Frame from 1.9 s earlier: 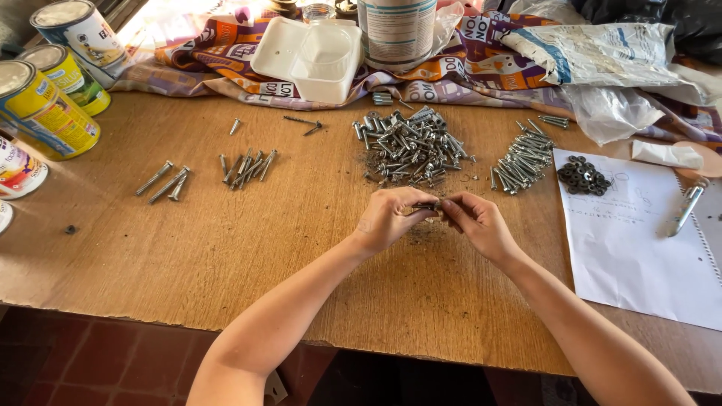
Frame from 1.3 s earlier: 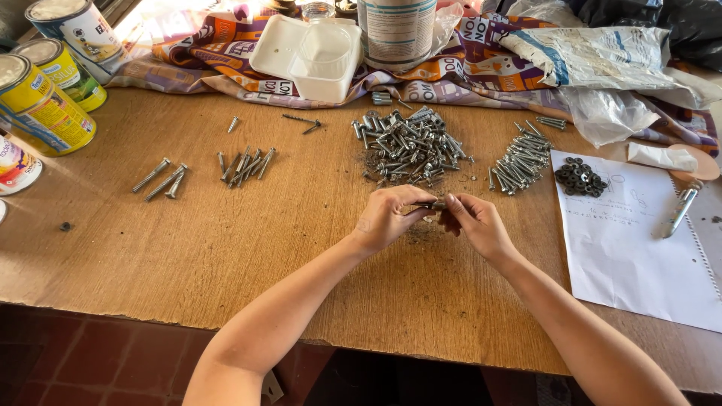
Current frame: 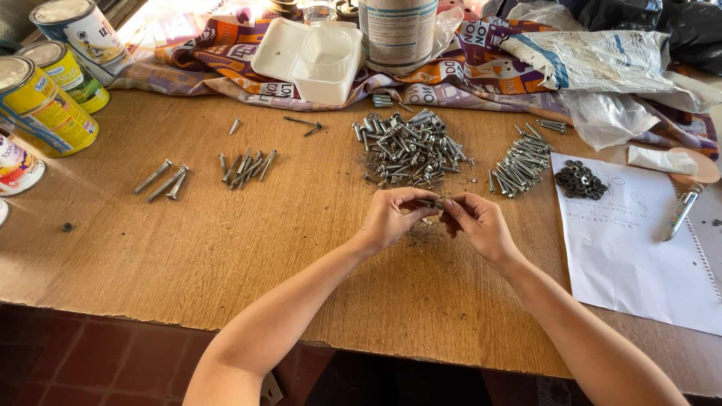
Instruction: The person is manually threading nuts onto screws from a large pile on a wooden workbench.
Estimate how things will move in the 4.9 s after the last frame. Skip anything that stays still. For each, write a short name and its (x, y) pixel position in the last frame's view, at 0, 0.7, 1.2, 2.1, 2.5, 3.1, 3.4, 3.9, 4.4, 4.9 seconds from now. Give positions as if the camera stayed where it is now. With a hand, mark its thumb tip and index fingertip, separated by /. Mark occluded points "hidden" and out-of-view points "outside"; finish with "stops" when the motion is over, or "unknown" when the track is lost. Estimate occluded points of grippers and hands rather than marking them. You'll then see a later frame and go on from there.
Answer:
silver screw: (429, 202) (430, 202) (430, 203) (434, 205) (434, 203) (435, 204) (439, 204) stops

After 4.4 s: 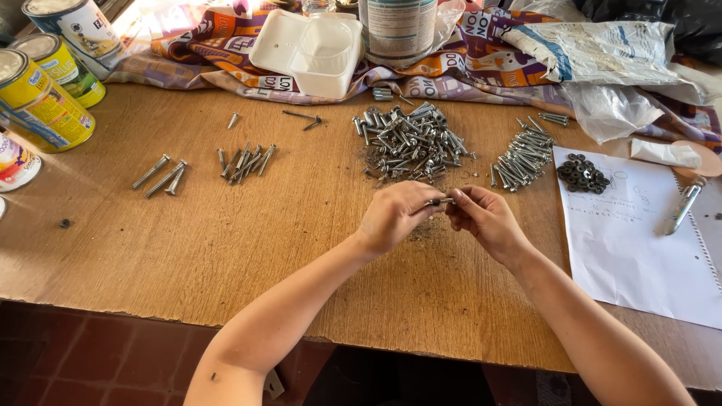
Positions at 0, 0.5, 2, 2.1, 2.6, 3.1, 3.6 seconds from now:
silver screw: (443, 201) (442, 197) (444, 193) (449, 188) (542, 166) hidden hidden
small dark nut: (435, 202) (436, 197) (432, 192) (428, 190) (420, 186) (421, 188) hidden
left hand: (435, 208)/(442, 198) (435, 207)/(438, 196) (430, 195)/(426, 194) (426, 192)/(425, 192) (421, 185)/(415, 182) (423, 186)/(416, 183) (431, 184)/(452, 165)
right hand: (457, 194)/(449, 198) (454, 197)/(452, 193) (454, 196)/(450, 191) (466, 189)/(461, 185) (534, 163)/(536, 160) (476, 181)/(476, 176) (442, 192)/(448, 180)

